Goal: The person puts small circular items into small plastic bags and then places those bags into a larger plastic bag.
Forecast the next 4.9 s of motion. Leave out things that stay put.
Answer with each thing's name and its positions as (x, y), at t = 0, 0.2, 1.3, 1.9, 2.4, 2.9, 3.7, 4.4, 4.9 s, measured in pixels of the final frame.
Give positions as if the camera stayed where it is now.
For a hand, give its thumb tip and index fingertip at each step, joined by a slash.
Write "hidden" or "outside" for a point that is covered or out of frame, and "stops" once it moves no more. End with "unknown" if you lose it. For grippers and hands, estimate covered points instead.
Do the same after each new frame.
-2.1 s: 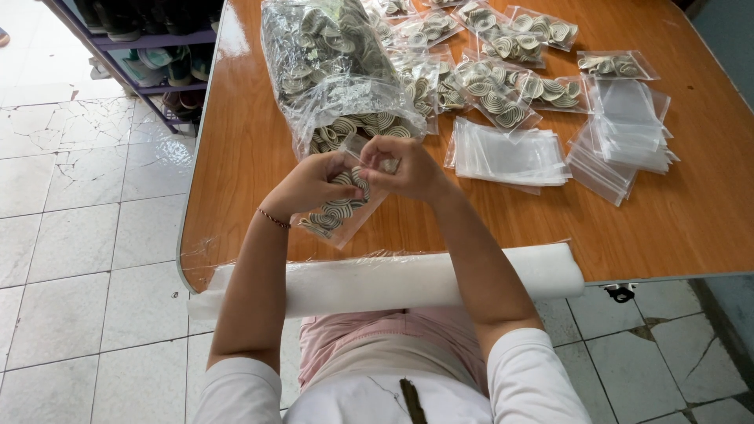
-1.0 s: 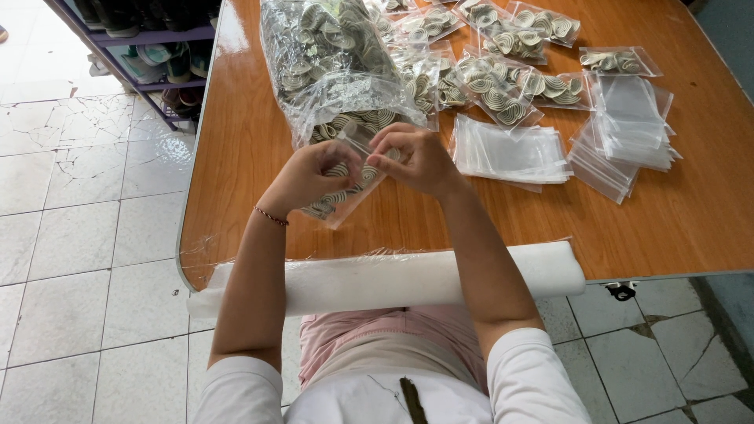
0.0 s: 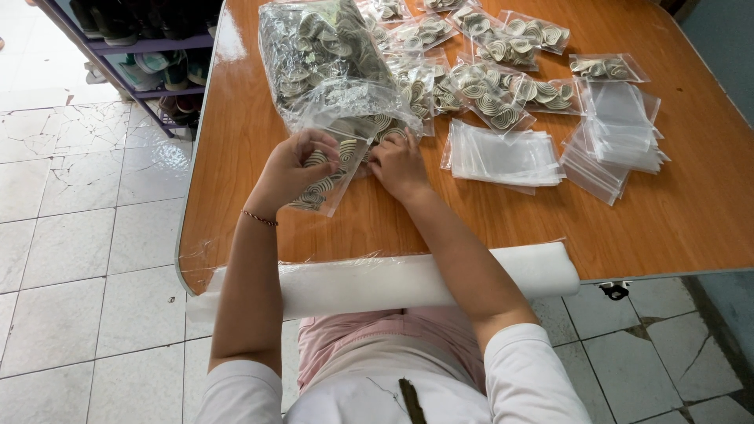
small zip bag of spiral chips: (328, 172) (325, 173) (338, 181) (341, 180) (342, 181) (344, 181) (346, 184) (344, 193) (345, 196)
round spiral-striped chip: hidden (381, 156) (380, 134) (380, 136) (378, 139) (373, 144) (357, 156) (351, 170) (351, 167)
left hand: (337, 171)/(337, 146) (336, 173)/(338, 150) (344, 184)/(351, 163) (347, 184)/(354, 169) (346, 186)/(356, 172) (351, 185)/(358, 174) (356, 188)/(357, 168) (362, 199)/(365, 171) (359, 185)/(367, 175)
right hand: (371, 165)/(374, 161) (370, 155)/(374, 153) (393, 137)/(393, 134) (397, 136)/(394, 138) (393, 137)/(390, 140) (389, 140)/(384, 135) (377, 144)/(370, 143) (365, 172)/(362, 157) (363, 172)/(361, 152)

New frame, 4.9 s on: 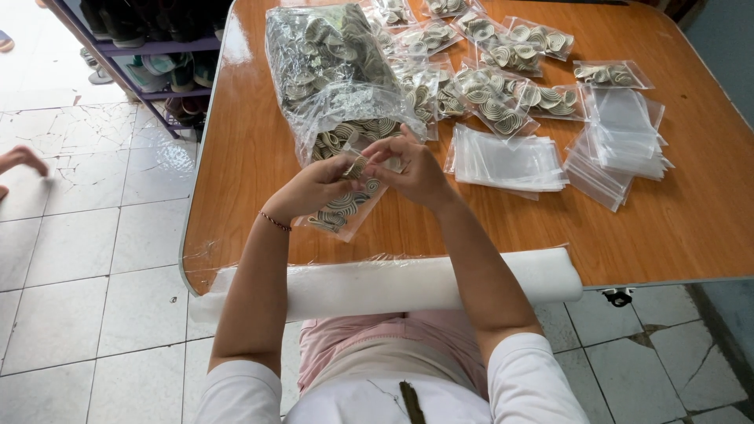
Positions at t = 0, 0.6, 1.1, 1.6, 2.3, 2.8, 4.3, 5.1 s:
small zip bag of spiral chips: (349, 198) (351, 205) (349, 178) (325, 163) (352, 179) (353, 182) (350, 190) (354, 184)
round spiral-striped chip: (392, 166) (392, 166) (392, 166) (392, 163) (400, 130) (389, 137) (360, 165) hidden
left hand: (362, 187)/(370, 177) (369, 196)/(385, 172) (342, 154)/(355, 149) (316, 134)/(320, 132) (350, 171)/(356, 152) (354, 176)/(360, 159) (362, 176)/(365, 163) (367, 161)/(357, 163)
right hand: (366, 175)/(364, 155) (364, 169)/(367, 156) (392, 138)/(387, 125) (390, 181)/(388, 157) (414, 124)/(419, 106) (403, 134)/(407, 114) (375, 164)/(367, 149) (368, 163)/(375, 119)

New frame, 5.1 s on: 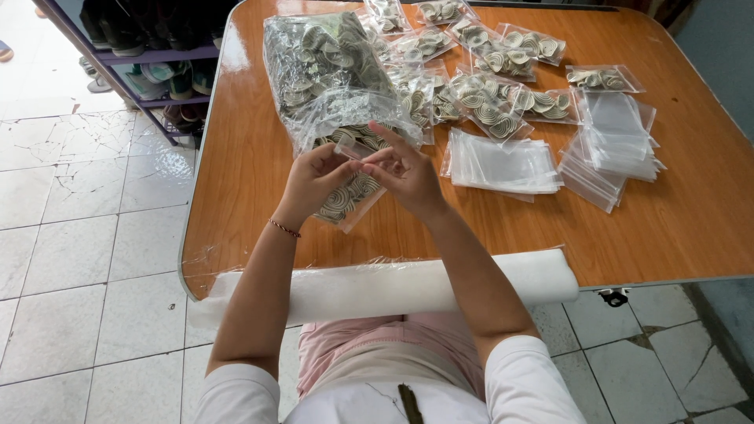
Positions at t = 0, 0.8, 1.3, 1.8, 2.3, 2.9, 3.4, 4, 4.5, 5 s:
small zip bag of spiral chips: (351, 188) (363, 176) (365, 178) (368, 178) (370, 177) (372, 181) (356, 160) (477, 75) (501, 101) (511, 113)
left hand: (364, 166)/(354, 167) (365, 164)/(365, 156) (369, 167)/(367, 158) (370, 169)/(369, 162) (353, 150)/(359, 146) (341, 147)/(359, 146) (307, 131)/(323, 125) (358, 157)/(341, 116) (390, 187)/(372, 131) (388, 188)/(374, 132)
right hand: (365, 168)/(371, 124) (371, 167)/(372, 160) (370, 170)/(373, 163) (368, 172)/(371, 162) (383, 160)/(384, 154) (390, 152)/(390, 156) (359, 203)/(356, 186) (470, 111)/(471, 117) (495, 115)/(492, 115) (482, 126)/(485, 116)

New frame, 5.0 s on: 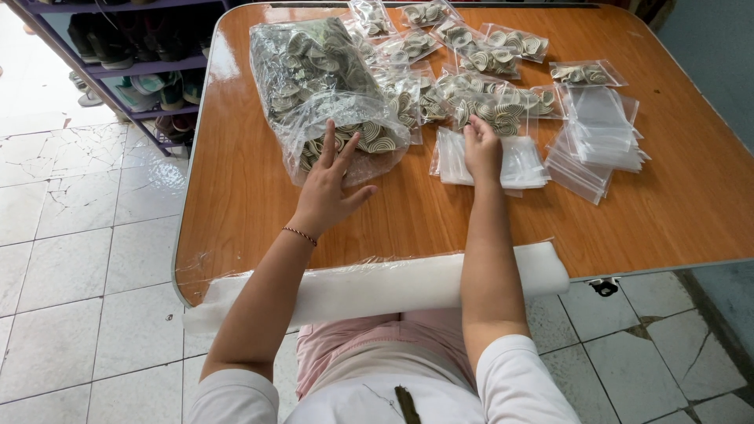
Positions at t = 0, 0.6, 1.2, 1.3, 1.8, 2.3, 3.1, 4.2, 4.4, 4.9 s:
empty clear zip bag: (491, 158) (491, 158) (438, 124) (407, 115) (386, 122) (388, 130) (349, 93) (348, 105) (370, 116) (285, 89)
left hand: (376, 190)/(360, 136) (378, 191)/(360, 137) (361, 172)/(352, 134) (359, 170)/(354, 137) (361, 167)/(355, 140) (354, 173)/(352, 144) (344, 162)/(351, 140) (346, 174)/(356, 146) (345, 177)/(354, 148) (316, 149)/(322, 126)
right hand: (468, 126)/(471, 116) (449, 141)/(455, 132) (438, 122)/(445, 107) (415, 133)/(422, 116) (357, 160)/(358, 140) (362, 157)/(359, 141) (355, 169)/(349, 158) (348, 172)/(355, 173) (352, 170)/(357, 171) (337, 183)/(327, 163)

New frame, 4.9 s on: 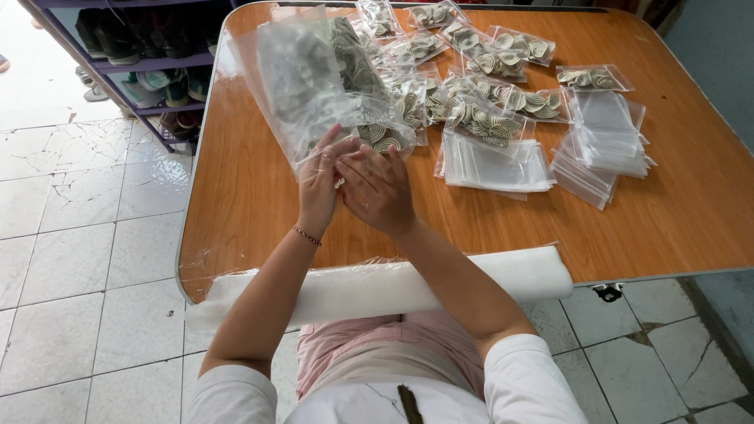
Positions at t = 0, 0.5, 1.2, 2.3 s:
empty clear zip bag: (295, 88) (294, 95) (309, 97) (362, 94)
left hand: (323, 148)/(330, 126) (339, 150)/(346, 125) (350, 169)/(367, 153) (358, 163)/(335, 127)
right hand: (343, 183)/(334, 162) (342, 180)/(342, 150) (341, 191)/(340, 161) (396, 142)/(399, 131)

